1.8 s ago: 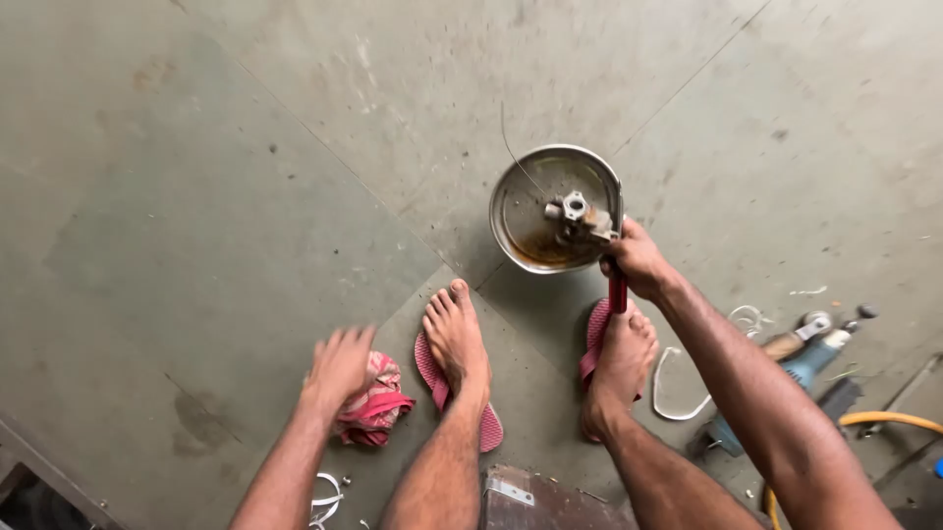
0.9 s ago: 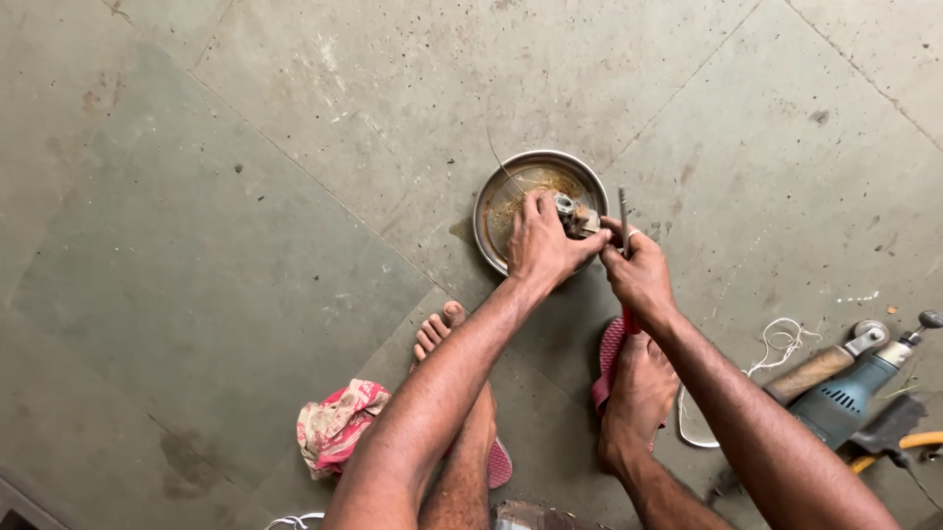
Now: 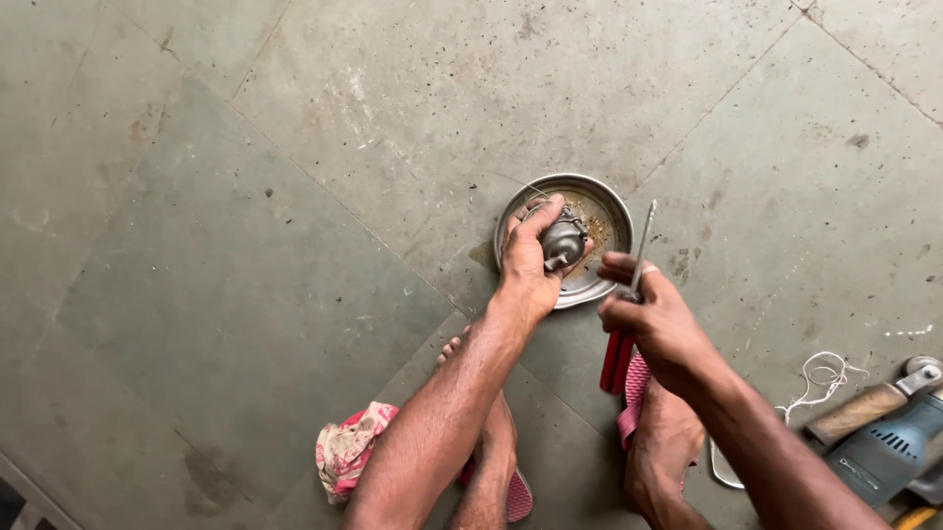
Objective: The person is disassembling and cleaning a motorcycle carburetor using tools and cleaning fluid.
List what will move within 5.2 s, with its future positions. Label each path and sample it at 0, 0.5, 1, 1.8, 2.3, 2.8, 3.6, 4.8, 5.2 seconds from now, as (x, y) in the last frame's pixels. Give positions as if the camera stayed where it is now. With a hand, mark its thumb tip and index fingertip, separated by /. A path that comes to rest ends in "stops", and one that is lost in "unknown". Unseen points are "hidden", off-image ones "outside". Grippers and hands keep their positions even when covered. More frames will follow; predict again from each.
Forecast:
metal carburetor body with cable: (557, 233) (565, 227) (564, 233) (581, 252) (578, 237) (572, 226) (582, 232) (576, 228) (565, 236)
metal carburetor float bowl: (561, 246) (576, 247) (571, 256) (583, 273) (582, 260) (579, 250) (585, 256) (583, 249) (571, 255)
red screwdriver handle: (616, 359) (636, 390) (613, 379) (624, 403) (650, 392) (629, 345) (662, 378) (649, 348) (640, 354)
steel screwdriver shaft: (644, 246) (600, 307) (571, 312) (584, 332) (589, 314) (581, 296) (581, 289) (598, 298) (589, 303)
left hand: (556, 199)/(545, 202) (539, 186)/(558, 188) (529, 188)/(563, 205) (559, 208)/(563, 212) (546, 202)/(557, 207) (537, 202)/(542, 193) (551, 207)/(554, 200) (543, 207)/(542, 208) (532, 210)/(528, 216)
right hand: (602, 300)/(604, 255) (619, 408)/(622, 339) (619, 381)/(605, 361) (632, 378)/(593, 377) (627, 376)/(610, 342) (606, 352)/(607, 320) (591, 300)/(584, 321) (658, 359)/(636, 341) (645, 376)/(636, 330)

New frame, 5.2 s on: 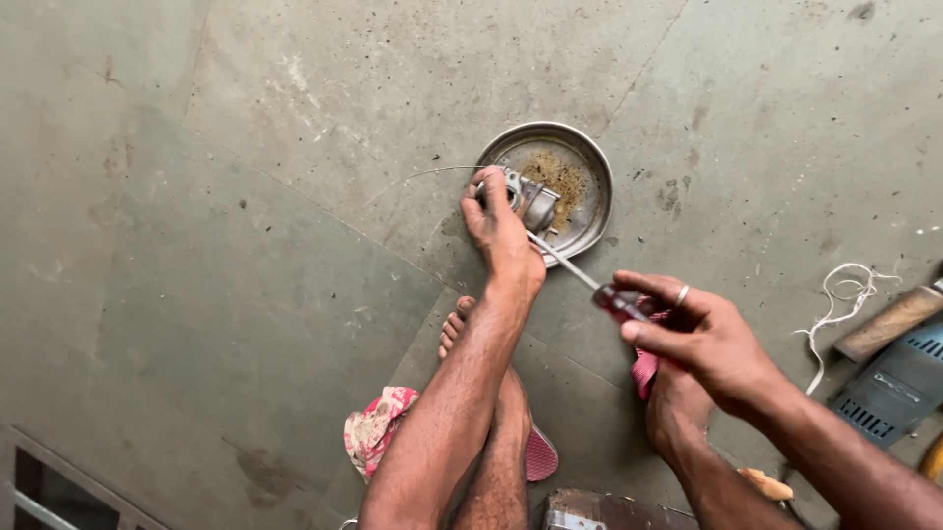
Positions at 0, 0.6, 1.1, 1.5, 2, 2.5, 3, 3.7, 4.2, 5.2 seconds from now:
metal carburetor body with cable: (520, 194) (539, 190) (540, 190) (537, 188) (540, 190) (536, 192) (540, 195) (545, 196) (538, 192) (499, 200)
metal carburetor float bowl: (542, 211) (561, 208) (560, 212) (558, 210) (566, 209) (558, 214) (561, 217) (567, 215) (548, 221) (510, 232)
red screwdriver handle: (623, 306) (653, 358) (625, 327) (639, 308) (640, 300) (667, 348) (629, 341) (635, 341) (670, 256) (667, 278)
steel screwdriver shaft: (563, 261) (597, 260) (572, 269) (576, 262) (582, 259) (575, 263) (559, 255) (564, 252) (589, 243) (645, 223)
small metal screw: hidden hidden hidden hidden hidden hidden hidden hidden (551, 228) (585, 176)
left hand: (490, 170)/(490, 177) (507, 164)/(512, 167) (505, 162)/(514, 167) (499, 160)/(513, 166) (502, 166)/(515, 156) (511, 172)/(513, 160) (516, 174)/(520, 162) (517, 174)/(521, 163) (502, 176)/(508, 172) (501, 198)/(513, 187)
right hand: (629, 330)/(619, 281) (635, 335)/(617, 282) (626, 328)/(601, 299) (621, 329)/(619, 280) (619, 318)/(619, 274) (586, 309)/(583, 281) (559, 275)/(560, 284) (551, 270)/(577, 258) (553, 235)/(569, 214) (628, 268)/(632, 224)

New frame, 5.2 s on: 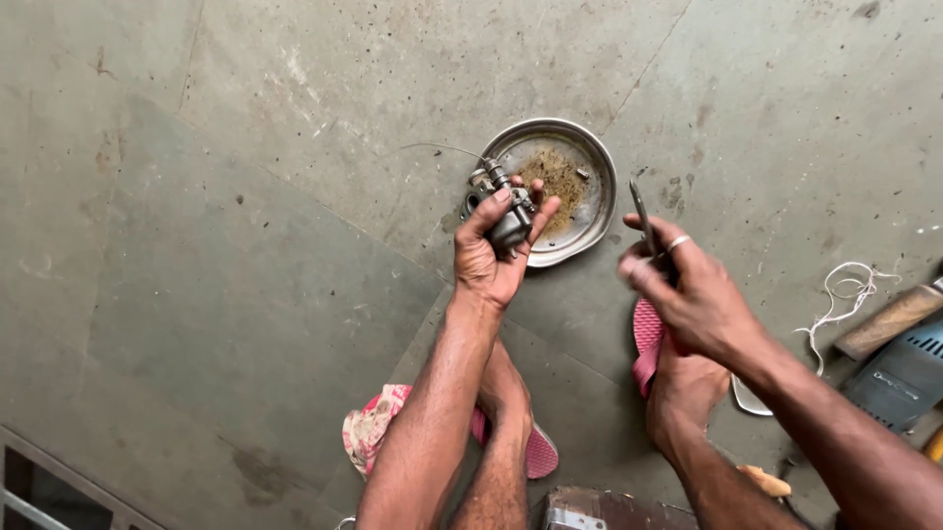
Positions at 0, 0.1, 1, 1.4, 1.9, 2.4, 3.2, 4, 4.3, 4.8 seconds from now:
metal carburetor body with cable: (498, 199) (494, 199) (509, 191) (513, 190) (506, 197) (500, 204) (520, 176) (512, 179) stops
metal carburetor float bowl: (510, 231) (506, 229) (531, 220) (538, 222) (530, 228) (525, 238) (538, 216) (530, 218) (526, 217) (522, 220)
red screwdriver handle: (666, 274) (636, 329) (632, 328) (626, 302) (632, 294) (618, 300) (634, 342) (601, 352) (583, 352) (632, 350)
steel screwdriver shaft: (644, 219) (617, 233) (576, 244) (586, 246) (585, 245) (572, 255) (573, 226) (564, 240) (561, 239) (573, 248)
left hand: (500, 197)/(512, 186) (500, 198)/(508, 185) (527, 189)/(531, 185) (531, 191)/(533, 187) (520, 189)/(521, 187) (522, 203)/(526, 200) (543, 184)/(552, 176) (537, 183)/(538, 159) (534, 182)/(539, 156) (526, 185)/(535, 166)
right hand: (627, 265)/(630, 221) (615, 313)/(615, 279) (634, 291)/(589, 295) (606, 312)/(597, 292) (624, 320)/(627, 270) (621, 311)/(617, 285) (575, 261)/(578, 269) (564, 253)/(560, 270) (557, 254)/(565, 267) (559, 241)/(556, 258)

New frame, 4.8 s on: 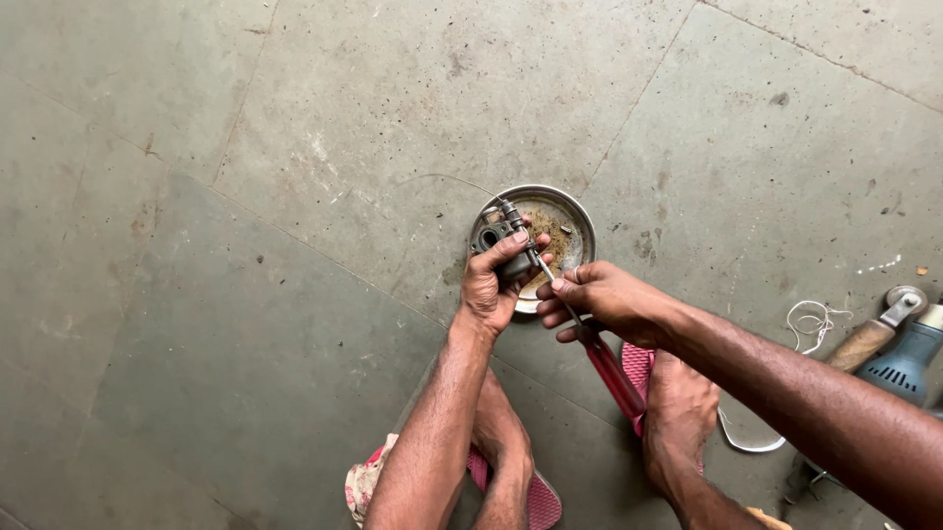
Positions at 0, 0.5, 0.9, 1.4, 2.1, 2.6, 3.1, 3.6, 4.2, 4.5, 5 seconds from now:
metal carburetor body with cable: (501, 236) (495, 240) (499, 237) (490, 233) (484, 233) (484, 239) (498, 251) (494, 254) (482, 256) (485, 259) (472, 266)
metal carburetor float bowl: (516, 265) (512, 266) (514, 264) (508, 262) (542, 268) (545, 263) (565, 258) stops
red screwdriver handle: (616, 378) (648, 320) (646, 286) (646, 286) (646, 286) (646, 286) (646, 274) (689, 349) (679, 337) stops
steel screwdriver shaft: (560, 290) (628, 216) (633, 218) (633, 218) (633, 218) (633, 218) (634, 220) (658, 293) (708, 286) (696, 274) (836, 126)
left hand: (518, 237)/(525, 222) (506, 234)/(518, 225) (509, 234)/(518, 223) (494, 225)/(507, 218) (444, 216)/(489, 206) (444, 223)/(488, 213) (464, 226)/(503, 226) (456, 230)/(507, 236) (447, 234)/(493, 238) (451, 235)/(495, 239) (441, 243)/(484, 247)
right hand: (548, 285)/(547, 301) (609, 237)/(620, 231) (538, 247)/(534, 262) (548, 259)/(544, 264) (555, 292)/(558, 248) (551, 286)/(565, 245) (630, 276)/(665, 247) (663, 307)/(673, 306) (695, 308)/(699, 313) (688, 287)/(683, 292) (863, 68)/(842, 79)

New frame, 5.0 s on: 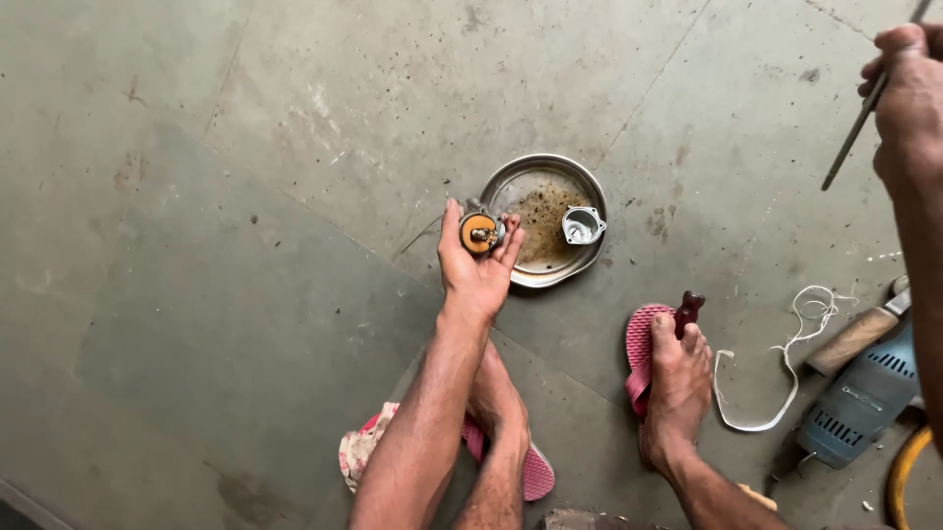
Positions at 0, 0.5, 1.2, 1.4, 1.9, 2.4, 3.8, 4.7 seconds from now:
metal carburetor body with cable: (479, 230) (480, 231) (489, 233) (484, 234) (488, 236) (486, 239) (480, 222) (504, 210)
metal carburetor float bowl: (582, 225) (574, 225) (555, 255) stops
red screwdriver handle: (688, 312) (688, 312) (688, 312) (688, 312) (688, 312) (688, 312) (688, 312) (726, 267)
steel screwdriver shaft: (872, 97) (714, 168) (687, 169) (687, 175) (708, 206) (765, 253) (691, 258) (812, 281)
left hand: (448, 203)/(492, 210) (449, 205)/(492, 214) (473, 205)/(483, 206) (467, 206)/(476, 207) (472, 206)/(480, 208) (469, 215)/(476, 215) (438, 192)/(478, 198) (456, 180)/(504, 181)
right hand: (908, 35)/(884, 46) (576, 261)/(575, 199) (683, 225)/(702, 220) (688, 231)/(697, 227) (709, 240)/(695, 239) (850, 239)/(808, 242) (685, 274)/(703, 225) (725, 268)/(750, 253)

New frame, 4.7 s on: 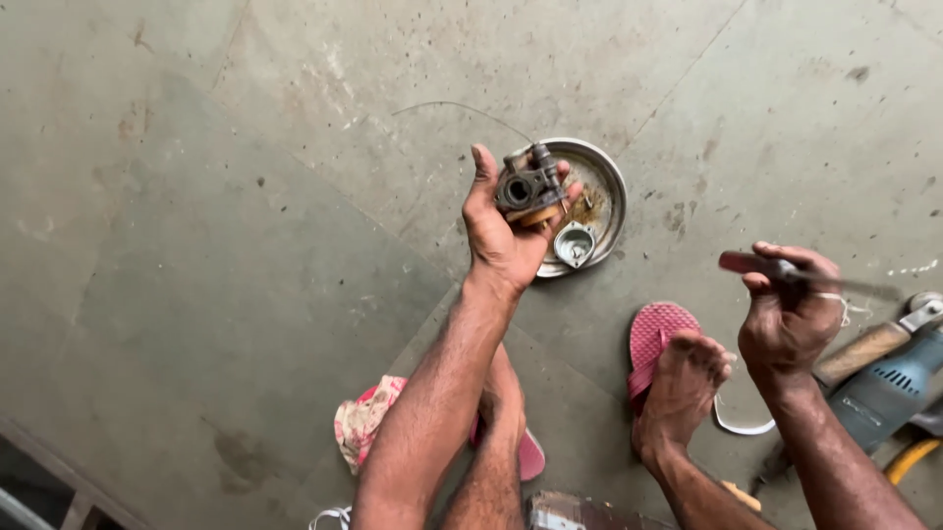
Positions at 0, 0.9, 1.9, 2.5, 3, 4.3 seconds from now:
metal carburetor body with cable: (530, 188) (514, 192) (512, 168) (521, 177) (513, 180) (563, 178)
red screwdriver handle: (754, 265) (618, 349) (610, 335) (618, 314) (620, 341) (664, 328)
steel screwdriver shaft: (847, 286) (560, 268) (562, 255) (566, 254) (563, 260) (606, 259)
left hand: (484, 153)/(533, 158) (490, 158)/(509, 156) (479, 136)/(510, 136) (495, 146)/(510, 144) (480, 149)/(505, 145) (535, 147)/(559, 143)
right hand: (752, 266)/(780, 252) (625, 330)/(594, 323) (624, 326)/(590, 317) (603, 323)/(609, 288) (619, 333)/(596, 288) (644, 327)/(639, 299)

